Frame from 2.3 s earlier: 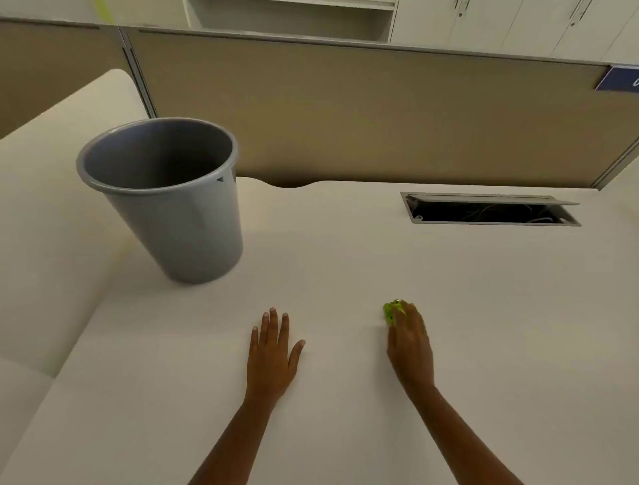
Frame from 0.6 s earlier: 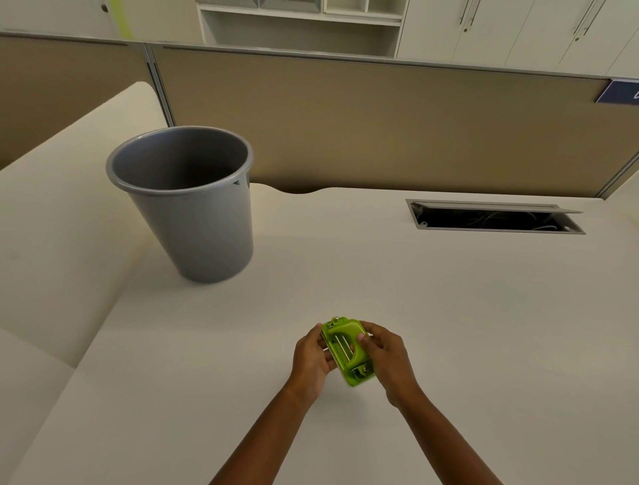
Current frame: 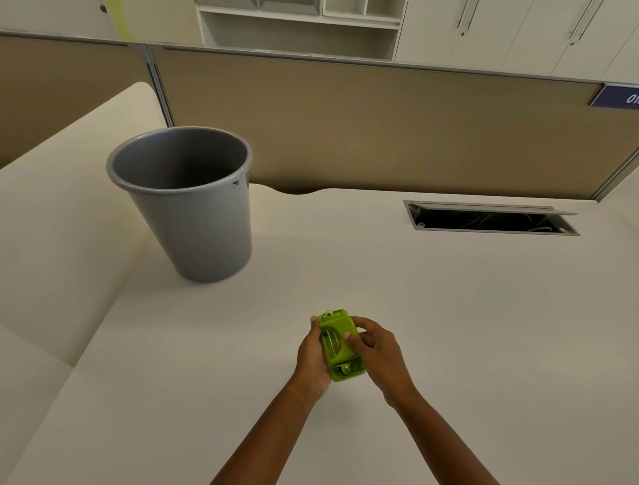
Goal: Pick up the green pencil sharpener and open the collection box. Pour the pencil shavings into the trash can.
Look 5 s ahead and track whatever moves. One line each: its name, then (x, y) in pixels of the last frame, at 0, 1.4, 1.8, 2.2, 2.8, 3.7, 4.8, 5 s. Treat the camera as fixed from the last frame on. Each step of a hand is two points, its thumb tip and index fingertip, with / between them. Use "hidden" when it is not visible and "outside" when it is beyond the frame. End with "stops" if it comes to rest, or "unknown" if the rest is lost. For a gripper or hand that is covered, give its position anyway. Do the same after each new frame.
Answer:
green pencil sharpener (hole-punch shaped): (340, 345) (328, 337) (332, 339) (343, 343) (352, 324) (380, 310) (393, 322) (398, 330)
left hand: (316, 317)/(346, 321) (301, 316)/(335, 312) (307, 317)/(339, 313) (320, 315)/(350, 325) (332, 330)/(355, 323) (324, 320)/(334, 310) (318, 323)/(328, 314) (313, 322)/(323, 313)
right hand: (346, 330)/(340, 320) (354, 349)/(341, 353) (355, 361)/(347, 360) (345, 328)/(341, 337) (357, 311)/(349, 313) (391, 315)/(375, 313) (407, 319)/(399, 319) (410, 323)/(402, 330)

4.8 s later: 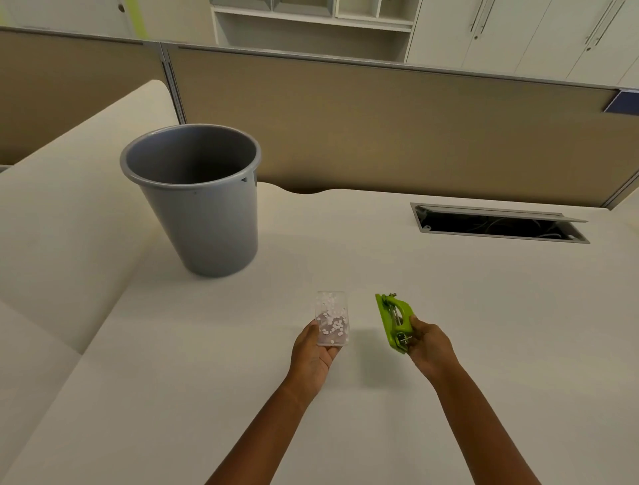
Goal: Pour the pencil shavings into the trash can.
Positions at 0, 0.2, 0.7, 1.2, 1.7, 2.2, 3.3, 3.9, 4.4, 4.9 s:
clear plastic collection box: (332, 318) (329, 316) (328, 310) (336, 304) (339, 302) (319, 282) (195, 142) (184, 177) (192, 165) (198, 171)
left hand: (320, 321)/(331, 313) (316, 319)/(326, 311) (313, 313)/(324, 306) (322, 306)/(335, 298) (319, 303)/(332, 304) (297, 278)/(289, 260) (199, 176)/(133, 162) stops
right hand: (409, 320)/(401, 320) (412, 325)/(404, 331) (411, 323)/(407, 327) (390, 307)/(381, 305) (354, 305)/(329, 296) (333, 282)/(307, 274) (192, 124)/(198, 140) (170, 163)/(183, 170) (194, 147)/(203, 151) (199, 161)/(205, 158)

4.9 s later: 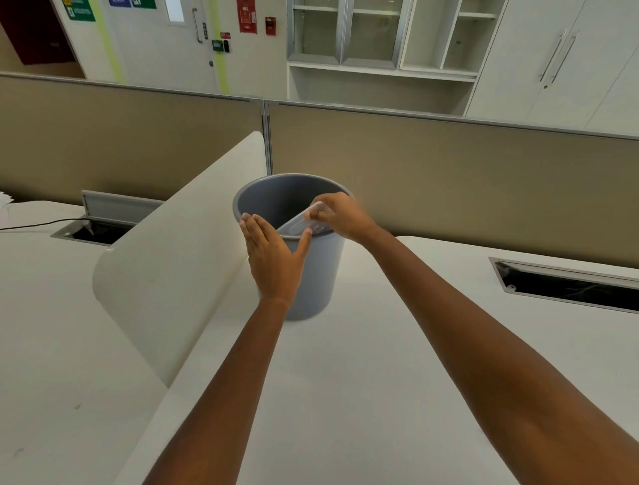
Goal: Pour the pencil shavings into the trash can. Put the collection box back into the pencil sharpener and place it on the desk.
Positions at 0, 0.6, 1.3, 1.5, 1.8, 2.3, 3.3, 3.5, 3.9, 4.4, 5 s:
green pencil sharpener (hole-punch shaped): (515, 417) (515, 417) (515, 417) (515, 417) (515, 417) (515, 417) (440, 394) (440, 395) (439, 392) (443, 391) (440, 405)
clear plastic collection box: (303, 222) (340, 216) (416, 332) (423, 362) (431, 383) (422, 391) hidden hidden hidden hidden hidden
left hand: (308, 230)/(250, 210) (305, 229)/(250, 211) (364, 325)/(351, 304) (392, 348)/(413, 348) (410, 359)/(440, 361) (404, 364)/(427, 366) (400, 362)/(437, 372) (399, 363)/(435, 370) (400, 364)/(434, 368) (413, 358)/(433, 357) (410, 362)/(431, 371)
right hand: (307, 213)/(309, 210) (356, 208)/(354, 210) (412, 341)/(415, 337) (422, 371)/(421, 363) (440, 390)/(432, 388) (518, 407)/(528, 402) (450, 387)/(441, 376) (450, 386)/(442, 376) (448, 384)/(440, 375) (450, 388)/(443, 379) (466, 376)/(452, 378)

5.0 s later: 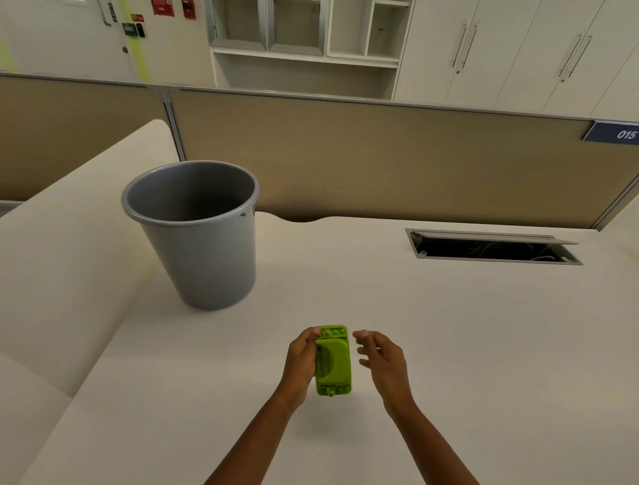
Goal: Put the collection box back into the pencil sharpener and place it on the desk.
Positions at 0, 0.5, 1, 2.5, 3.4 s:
green pencil sharpener (hole-punch shaped): (332, 360) (344, 369) (327, 358) (345, 357) (388, 336)
left hand: (317, 329)/(333, 334) (331, 335)/(347, 341) (307, 332)/(318, 331) (330, 381)/(344, 374) (318, 361)/(315, 337)
right hand: (362, 333)/(350, 336) (357, 337)/(349, 337) (345, 379)/(336, 376) (348, 358)/(345, 362) (392, 334)/(394, 341)

